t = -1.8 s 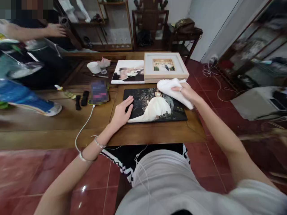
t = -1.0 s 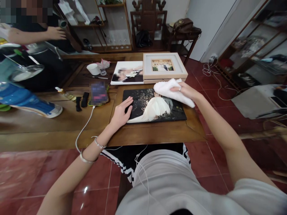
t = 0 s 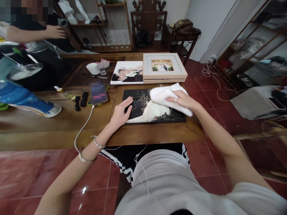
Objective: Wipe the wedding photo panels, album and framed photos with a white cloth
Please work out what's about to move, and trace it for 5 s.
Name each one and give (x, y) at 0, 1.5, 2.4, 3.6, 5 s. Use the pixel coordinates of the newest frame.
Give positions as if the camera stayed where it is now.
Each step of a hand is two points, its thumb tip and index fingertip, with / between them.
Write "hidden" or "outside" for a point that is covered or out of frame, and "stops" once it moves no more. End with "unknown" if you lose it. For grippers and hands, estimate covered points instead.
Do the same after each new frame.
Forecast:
white cloth: (168, 97) (153, 117) (152, 109) (155, 110) (138, 90)
right hand: (166, 99)/(168, 100) (149, 130)/(154, 134) (147, 120)/(152, 123) (150, 120)/(157, 123) (131, 88)/(133, 90)

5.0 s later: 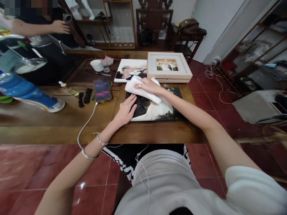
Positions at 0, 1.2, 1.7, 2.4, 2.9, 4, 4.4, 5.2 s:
white cloth: (142, 89) (172, 113) (173, 89) (177, 101) (173, 92) (165, 92) (164, 112) (159, 113)
right hand: (135, 86)/(136, 89) (171, 123)/(181, 126) (171, 86)/(172, 88) (176, 103)/(176, 103) (171, 89)/(172, 91) (162, 93)/(164, 95) (162, 119)/(169, 121) (155, 123)/(163, 125)

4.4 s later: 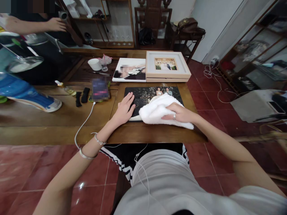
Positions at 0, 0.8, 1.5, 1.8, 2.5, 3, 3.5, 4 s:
white cloth: (162, 111) (158, 112) (153, 97) (149, 113) (140, 87) (172, 88) (172, 114) (169, 87)
left hand: (136, 105)/(137, 95) (135, 105)/(136, 95) (133, 100)/(134, 92) (128, 99)/(132, 91) (135, 104)/(137, 98) stops
right hand: (161, 119)/(168, 120) (154, 122)/(162, 125) (145, 99)/(149, 102) (144, 124)/(153, 124) (134, 85)/(137, 86) (171, 85)/(171, 86) (171, 122)/(181, 123) (167, 85)/(168, 86)

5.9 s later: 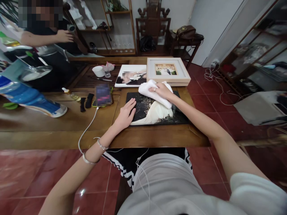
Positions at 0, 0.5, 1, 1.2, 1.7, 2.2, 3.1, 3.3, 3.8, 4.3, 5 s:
white cloth: (154, 93) (159, 118) (149, 104) (150, 113) (159, 97) (143, 93) (175, 115) (176, 119) (166, 92) (166, 119) (161, 102)
left hand: (136, 109)/(139, 102) (136, 108)/(138, 102) (130, 104)/(132, 94) (128, 104)/(132, 95) (137, 109)/(139, 102) stops
right hand: (150, 89)/(152, 92) (154, 126)/(164, 127) (141, 109)/(146, 112) (142, 125)/(150, 126) (154, 95)/(158, 97) (138, 92)/(143, 93) (174, 121)/(182, 125) (174, 126)/(185, 128) (164, 90)/(165, 91) (163, 126)/(172, 129) (156, 103)/(162, 106)

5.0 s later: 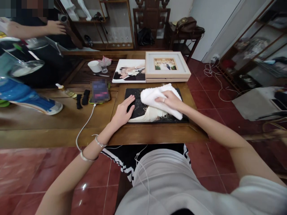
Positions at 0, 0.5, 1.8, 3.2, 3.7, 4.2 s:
white cloth: (160, 99) (156, 102) (153, 94) (163, 89) (174, 120) (171, 88)
left hand: (135, 106)/(137, 99) (135, 106)/(137, 99) (130, 102)/(134, 94) (135, 106)/(136, 99) stops
right hand: (155, 99)/(161, 102) (152, 102)/(158, 105) (144, 96)/(146, 99) (160, 85)/(163, 88) (174, 129)/(186, 130) (168, 83)/(170, 86)

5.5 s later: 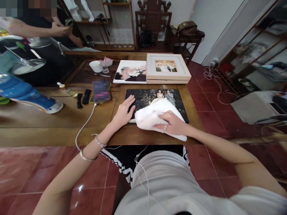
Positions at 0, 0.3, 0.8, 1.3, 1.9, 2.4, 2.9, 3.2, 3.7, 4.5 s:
white cloth: (158, 116) (158, 99) (157, 108) (157, 95) (152, 115) (153, 92) (150, 90) (175, 89) (176, 117) (174, 111)
left hand: (136, 106)/(137, 99) (135, 106)/(137, 100) (136, 106)/(137, 99) (136, 106)/(137, 99) (132, 102)/(133, 93) (136, 107)/(136, 97) stops
right hand: (153, 125)/(164, 127) (154, 98)/(159, 101) (152, 112)/(159, 116) (151, 92)/(155, 96) (147, 125)/(155, 126) (147, 88)/(151, 91) (146, 87)/(151, 89) (174, 86)/(175, 87) (175, 122)/(183, 126) (172, 114)/(180, 118)

